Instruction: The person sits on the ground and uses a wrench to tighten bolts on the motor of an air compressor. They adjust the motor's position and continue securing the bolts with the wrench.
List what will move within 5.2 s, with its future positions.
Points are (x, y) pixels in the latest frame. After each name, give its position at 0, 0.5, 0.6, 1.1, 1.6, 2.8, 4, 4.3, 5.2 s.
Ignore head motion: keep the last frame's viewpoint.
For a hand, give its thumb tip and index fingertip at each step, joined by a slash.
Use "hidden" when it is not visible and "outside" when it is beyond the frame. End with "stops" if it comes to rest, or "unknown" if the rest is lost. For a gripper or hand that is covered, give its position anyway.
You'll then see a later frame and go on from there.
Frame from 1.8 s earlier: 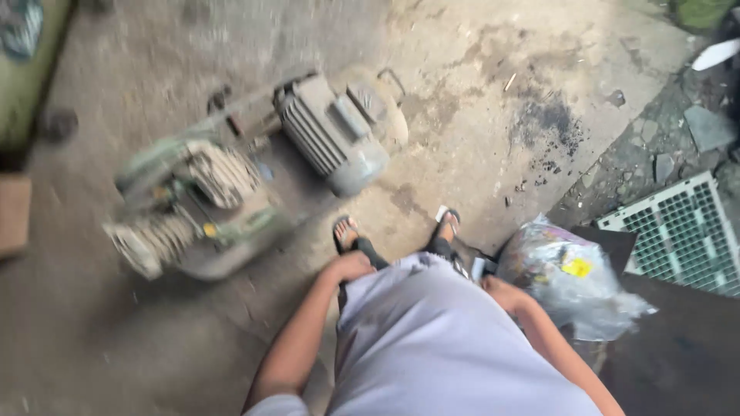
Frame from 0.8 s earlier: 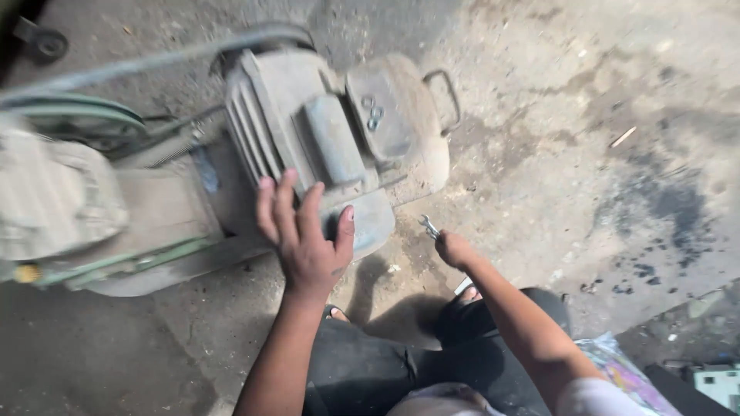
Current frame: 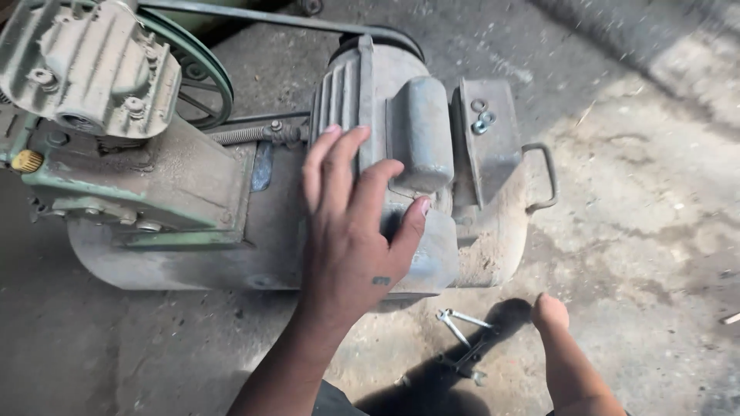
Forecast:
steel combination wrench: (472, 352) (472, 352) (472, 352) (472, 352) (472, 352) (472, 352) (457, 351) (454, 351) (310, 284)
dark metal bolt: hidden hidden (494, 91) (461, 111) (434, 127) hidden hidden hidden hidden
left hand: (420, 201)/(398, 173) (410, 207)/(407, 173) (373, 218)/(377, 197) (296, 250)/(300, 238) (322, 229)/(322, 246) (346, 228)/(332, 219) (348, 228)/(346, 219) (353, 227)/(353, 210) (302, 208)/(318, 232)
right hand: (542, 311)/(540, 308) (600, 97)/(617, 90) (542, 82)/(548, 57) (516, 102)/(527, 83) unknown

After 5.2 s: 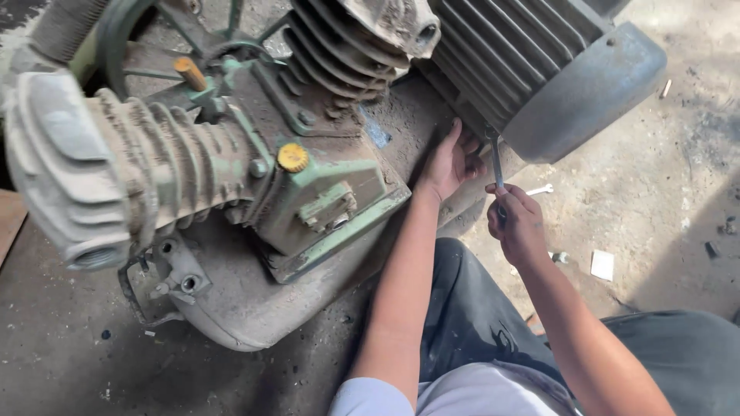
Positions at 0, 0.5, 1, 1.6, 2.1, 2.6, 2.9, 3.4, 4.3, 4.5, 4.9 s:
steel combination wrench: (498, 176) (457, 150) (502, 176) (446, 174) (517, 175) (498, 177) (479, 163) (451, 172) (485, 167) (468, 156) (443, 123)
left hand: (461, 116)/(477, 133) (446, 125)/(464, 152) (448, 125)/(486, 131) (444, 114)/(482, 126) (447, 122)/(491, 128) (451, 117)/(489, 131) (446, 124)/(481, 133) (442, 117)/(480, 134) (446, 119)/(486, 125) (442, 114)/(479, 123) (436, 115)/(474, 133)
right hand: (497, 191)/(486, 191) (441, 155)/(434, 158) (509, 194)/(495, 197) (443, 185)/(437, 197) (527, 185)/(511, 191) (502, 192)/(486, 196) (467, 167)/(456, 172) (444, 187)/(436, 193) (482, 175)/(471, 185) (455, 163)/(447, 173) (426, 115)/(416, 123)

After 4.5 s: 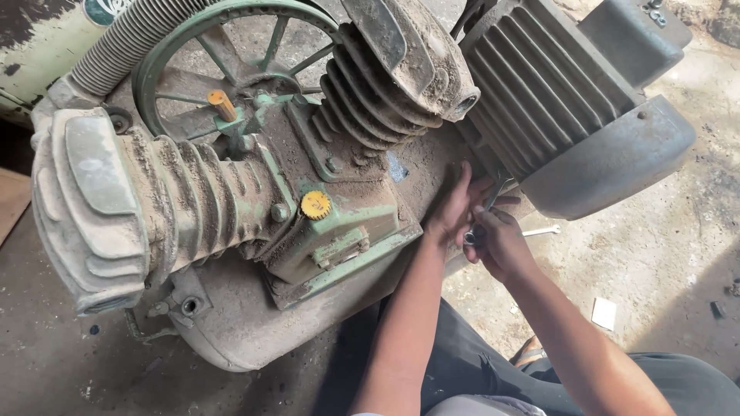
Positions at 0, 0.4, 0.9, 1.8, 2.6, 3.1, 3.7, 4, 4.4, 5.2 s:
steel combination wrench: (488, 205) (465, 168) (514, 228) (488, 213) (432, 214) (514, 223) (520, 215) (517, 216) (522, 213) (507, 220)
left hand: (465, 158)/(501, 169) (459, 159)/(495, 181) (458, 165)/(505, 177) (452, 164)/(500, 182) (454, 155)/(493, 172) (459, 167)/(503, 178) (463, 168)/(506, 179) (461, 168)/(492, 182) (470, 163)/(508, 181) (459, 156)/(511, 167)
right hand: (473, 208)/(463, 217) (449, 158)/(437, 165) (515, 237)/(496, 244) (478, 213)/(470, 221) (452, 219)/(435, 234) (520, 228)/(511, 233) (521, 220)/(515, 224) (516, 224)/(511, 235) (512, 215)/(528, 239) (514, 238)/(493, 256)

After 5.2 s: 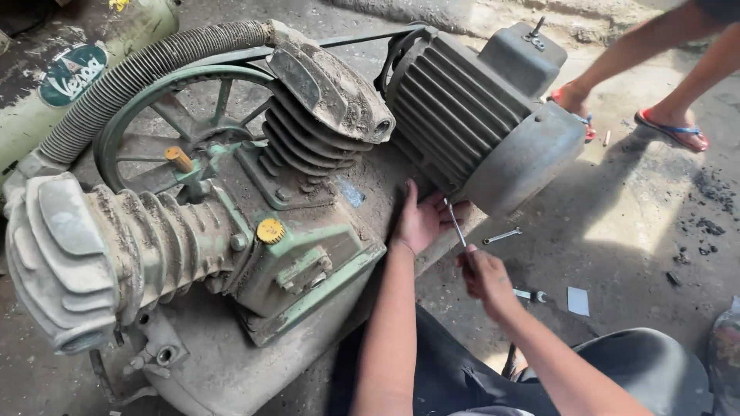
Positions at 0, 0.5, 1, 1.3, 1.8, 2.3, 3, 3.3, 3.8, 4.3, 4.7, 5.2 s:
steel combination wrench: (458, 229) (457, 229) (448, 220) (441, 212) (429, 199) (425, 237) (420, 239) (441, 222) (449, 217) (440, 202) (438, 206) (421, 205)
left hand: (406, 179)/(453, 182) (405, 183)/(448, 187) (397, 191)/(437, 194) (351, 310)/(348, 301) (302, 302)/(269, 300) (300, 310)/(261, 307) (417, 263)/(422, 262) (439, 236)/(443, 237) (454, 230)/(456, 220) (438, 223)/(443, 240) (437, 221)/(431, 231) (417, 211)/(401, 214)
right hand: (466, 244)/(453, 264) (459, 228)/(449, 240) (441, 214)/(438, 226) (438, 219)/(452, 234) (403, 201)/(404, 216) (411, 243)/(417, 272) (493, 224)/(486, 211) (528, 101)/(518, 102) (487, 106)/(497, 96) (489, 109)/(491, 109) (479, 122)/(486, 116) (491, 118)/(488, 112)

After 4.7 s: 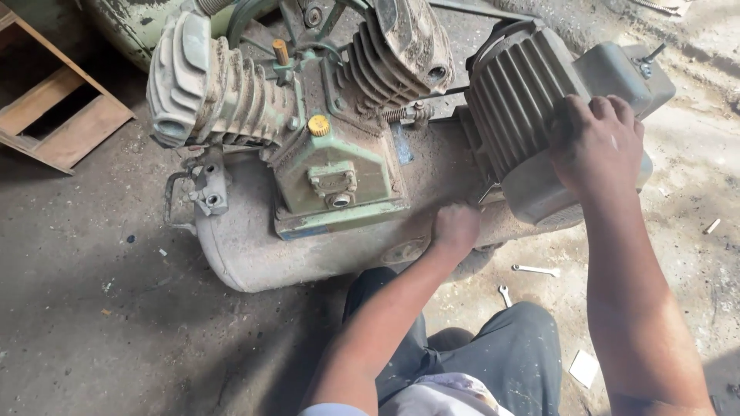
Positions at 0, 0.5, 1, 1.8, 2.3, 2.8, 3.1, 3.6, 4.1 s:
steel combination wrench: (483, 196) (468, 189) (464, 185) (480, 188) (478, 179) (472, 181) (465, 175) (467, 170) (485, 197)
left hand: (476, 211)/(466, 217) (461, 193)/(445, 190) (467, 191)/(445, 194) (474, 190)/(464, 199) (480, 184)/(453, 190) (453, 176)/(445, 183) (451, 166)/(446, 172) (450, 156)/(449, 158) (467, 218)/(471, 212)
right hand: (552, 115)/(563, 114) (565, 116)/(565, 110) (566, 109)/(559, 112) (564, 112)/(559, 114) (560, 115)/(558, 109) (574, 114)/(571, 137) (570, 118)/(571, 133) (565, 114)/(566, 125) (569, 117)/(572, 119)

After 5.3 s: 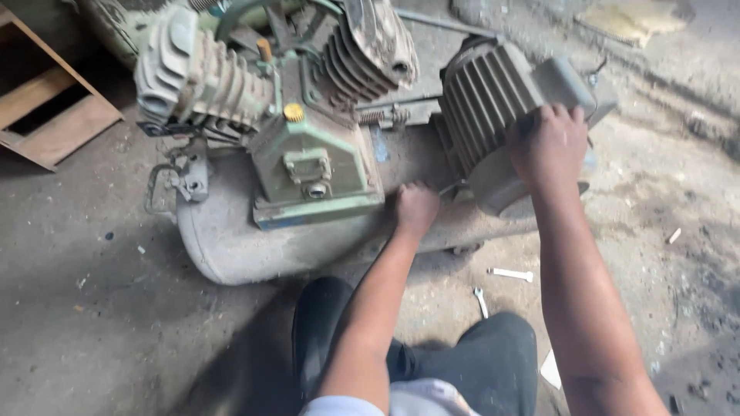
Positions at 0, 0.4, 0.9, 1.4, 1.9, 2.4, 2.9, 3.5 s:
steel combination wrench: (445, 191) (446, 189) (443, 188) (442, 179) (441, 173) (446, 215) (456, 213) (450, 190)
left hand: (425, 194)/(422, 200) (426, 199)/(427, 204) (427, 176)/(426, 173) (423, 165)/(428, 165) (423, 158)/(426, 156) (448, 217)/(452, 220) (266, 208)/(264, 201) (245, 195)/(251, 194)
right hand: (522, 127)/(531, 123) (532, 124)/(541, 135) (525, 124)/(539, 132) (528, 123)/(539, 133) (526, 121)/(543, 125) (444, 235)/(441, 240) (460, 225)/(450, 227) (442, 194)/(437, 194)

